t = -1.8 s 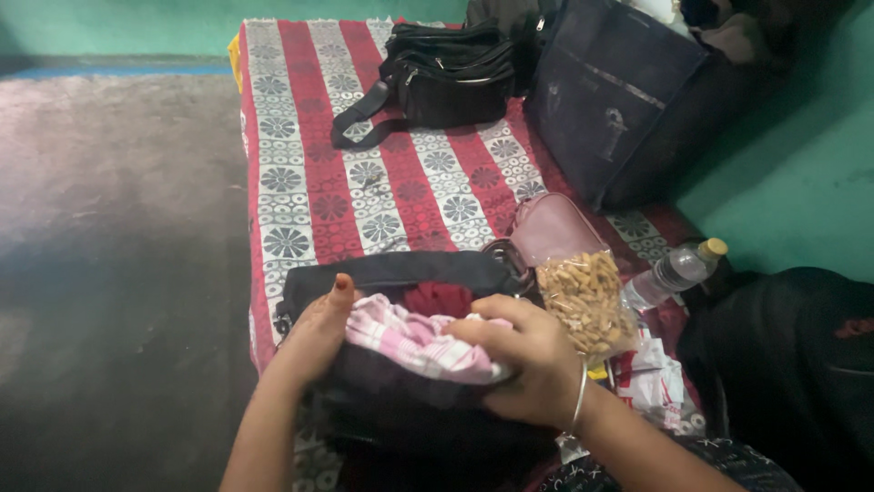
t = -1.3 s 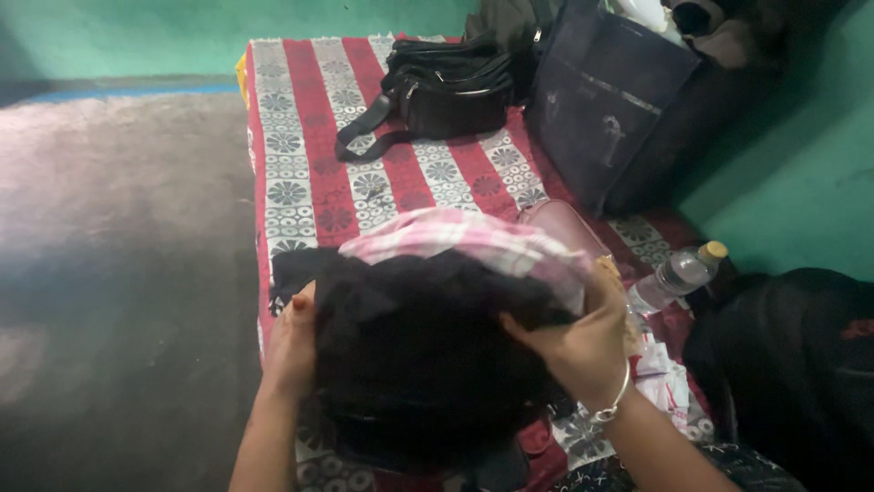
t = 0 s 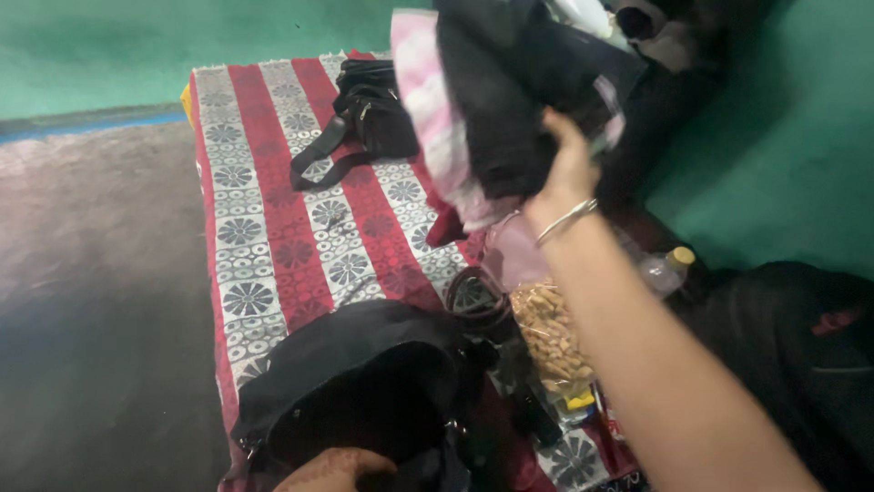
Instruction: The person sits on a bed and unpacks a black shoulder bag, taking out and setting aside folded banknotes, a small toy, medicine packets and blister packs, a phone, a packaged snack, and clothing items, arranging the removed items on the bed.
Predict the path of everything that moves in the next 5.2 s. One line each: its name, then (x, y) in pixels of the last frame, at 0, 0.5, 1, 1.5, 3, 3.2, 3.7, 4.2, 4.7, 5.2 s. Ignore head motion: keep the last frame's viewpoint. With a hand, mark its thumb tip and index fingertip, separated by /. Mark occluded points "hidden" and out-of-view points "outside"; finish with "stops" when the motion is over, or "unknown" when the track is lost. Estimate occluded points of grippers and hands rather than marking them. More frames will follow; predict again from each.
black shoulder bag: (369, 403) (359, 407) (356, 402) (361, 419) (365, 438) stops
folded black and pink clothes: (498, 109) (465, 274) (445, 278) (444, 267) stops
small round white jar: hidden hidden hidden hidden outside (384, 487) (412, 488) (499, 392) (491, 406) (495, 409)
left hand: (376, 486)/(387, 465) outside/(392, 465) (381, 487)/(387, 446) (379, 462)/(380, 432) (356, 481)/(352, 468) (378, 487)/(355, 474) (395, 467)/(382, 470) outside/(367, 436) (345, 486)/(363, 447) (383, 479)/(381, 467)
right hand: (547, 116)/(538, 116) (486, 260)/(503, 263) (468, 276)/(453, 280) (491, 328)/(510, 277) (487, 485)/(439, 489) (462, 461)/(431, 452) outside/(415, 453) (517, 399)/(503, 373) (502, 419)/(489, 415) outside

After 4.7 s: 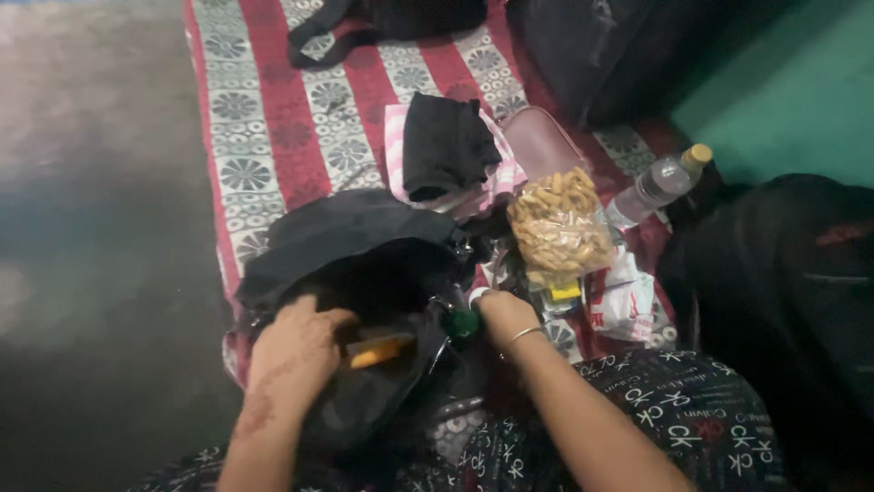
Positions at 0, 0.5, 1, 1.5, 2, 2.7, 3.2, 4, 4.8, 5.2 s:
white and lilac sachet: hidden hidden (378, 342) (403, 315) (519, 304) (490, 312) stops
orange lip balm stick: (377, 355) (377, 355) hidden hidden hidden hidden (366, 344) (416, 332) (421, 340) (431, 344)
white, red and yellow ointment tube: hidden hidden hidden hidden hidden hidden (372, 316) (399, 307) (407, 315) (434, 326)
left hand: (334, 343)/(352, 313) (369, 340)/(369, 331) (354, 315)/(347, 319) (353, 323)/(371, 310) (388, 385)/(372, 373) (365, 343)/(365, 325) (372, 348)/(355, 319) (403, 337)/(400, 309) (412, 342)/(404, 313) (420, 363)/(421, 328)
right hand: (488, 308)/(476, 304) (454, 358)/(449, 342) (449, 308)/(438, 296) (457, 311)/(451, 297) (547, 304)/(543, 296) (514, 318)/(518, 300) (489, 328)/(485, 311) (442, 352)/(437, 318) (451, 360)/(443, 333) (467, 359)/(460, 328)

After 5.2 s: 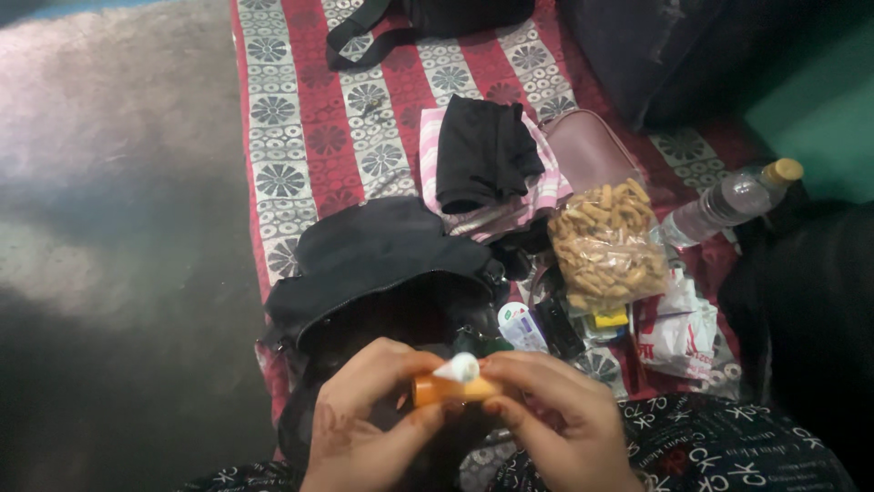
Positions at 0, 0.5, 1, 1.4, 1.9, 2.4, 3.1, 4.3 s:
orange lip balm stick: (453, 390) (455, 396) (454, 405) (451, 405) (449, 407) (469, 412) hidden hidden
white, red and yellow ointment tube: (457, 369) (457, 389) (466, 368) (471, 372) (472, 380) (470, 379) (460, 403) (458, 413)
left hand: (440, 410)/(443, 371) (440, 419)/(442, 382) (462, 441)/(454, 384) (464, 422)/(451, 386) (462, 421)/(452, 387) (460, 416)/(461, 385) (464, 416)/(455, 396) (457, 420)/(453, 405)
right hand: (494, 405)/(488, 368) (492, 414)/(491, 376) (502, 418)/(493, 383) (490, 429)/(492, 393) (485, 436)/(489, 396) (488, 432)/(485, 394) (482, 442)/(466, 420) (490, 457)/(468, 430)

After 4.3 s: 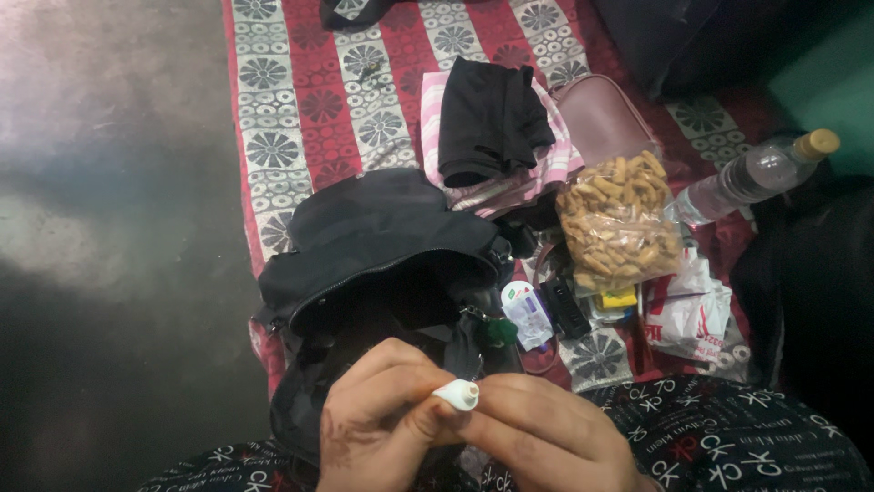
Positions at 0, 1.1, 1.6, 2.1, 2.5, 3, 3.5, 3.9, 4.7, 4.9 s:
black shoulder bag: (376, 290) (376, 290) (376, 290) (376, 290) (376, 290) (383, 310) (389, 310) (386, 302) (381, 311) (381, 311)
orange lip balm stick: hidden (676, 241) (628, 240) (557, 280) (547, 289) (568, 357) stops
white, red and yellow ointment tube: (457, 395) (579, 321) (516, 316) (542, 339) stops
left hand: (456, 402)/(452, 386) (582, 348)/(568, 304) (515, 315)/(506, 303) (521, 369)/(527, 349) (397, 355)/(374, 299) (442, 419)/(426, 412) (477, 461)/(455, 467) (378, 408)/(389, 378) (367, 350)/(376, 334) (406, 376)/(405, 358)
right hand: (490, 441)/(468, 413) (698, 265)/(699, 235) (642, 258)/(639, 230) (568, 276)/(559, 265) (550, 289)/(553, 276) (532, 289)/(527, 271) (413, 408)/(390, 399) (427, 431)/(415, 402) (425, 356)/(416, 341) (424, 360)/(415, 346)

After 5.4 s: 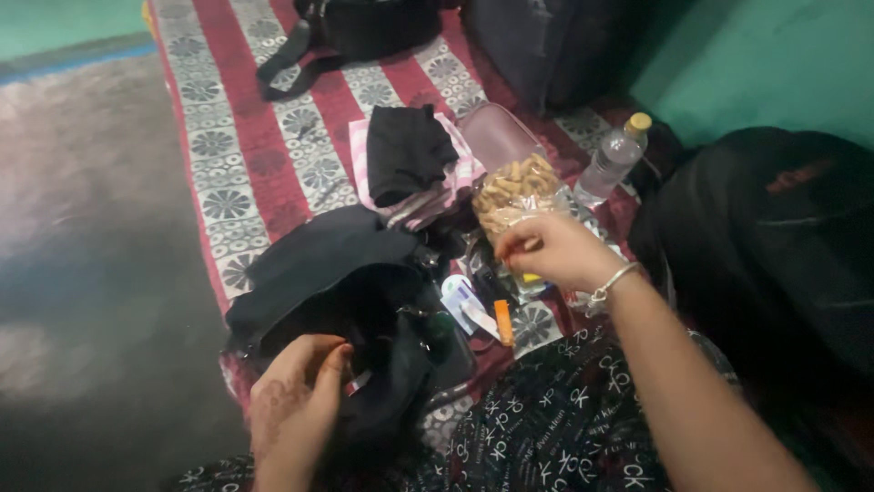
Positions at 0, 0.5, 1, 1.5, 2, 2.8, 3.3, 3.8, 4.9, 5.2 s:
bunch of pill blister packs: hidden hidden hidden hidden hidden (334, 344) (376, 340) (409, 344) (423, 359) (414, 363)
left hand: (342, 351)/(339, 344) (373, 351)/(371, 337) (379, 369)/(371, 353) (367, 412)/(357, 395) (364, 393)/(356, 388) (340, 337)/(343, 328) (337, 330)/(363, 321) (395, 294)/(408, 323) (386, 319)/(435, 298) (379, 319)/(427, 286)
right hand: (511, 266)/(501, 258) (496, 293)/(482, 294) (394, 352)/(385, 340) (476, 304)/(468, 292) (479, 308)/(468, 290) (468, 317)/(459, 293) (445, 308)/(438, 287) (456, 290)/(452, 270) (442, 341)/(434, 322) (453, 287)/(439, 271)

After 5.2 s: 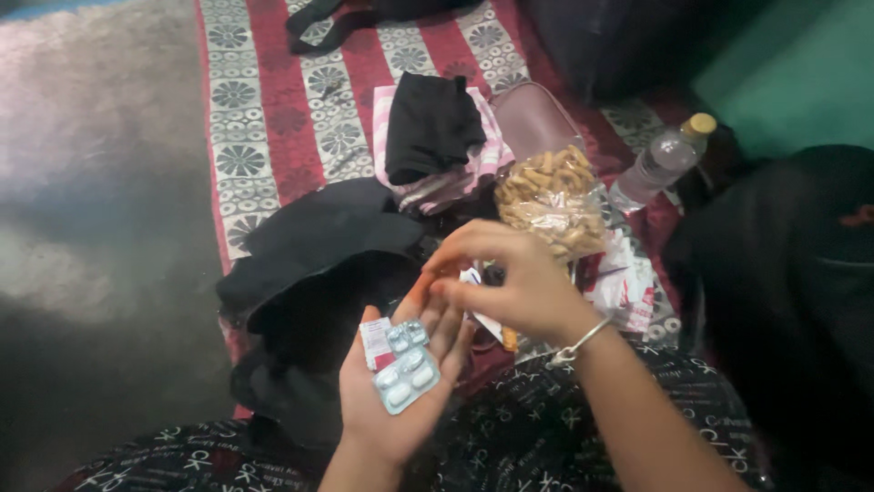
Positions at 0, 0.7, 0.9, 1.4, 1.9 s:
black shoulder bag: (328, 294) (328, 294) (328, 294) (328, 294) (359, 291)
bunch of pill blister packs: (399, 362) (197, 379) (196, 361) (229, 343) (283, 352)
left hand: (368, 310)/(425, 281) (178, 313)/(191, 357) (160, 313)/(182, 289) (183, 291)/(233, 234) (245, 294)/(302, 246)
right hand: (449, 290)/(437, 269) (399, 304)/(394, 291) (404, 293)/(399, 280) (372, 355)/(359, 341) (375, 378)/(371, 356)

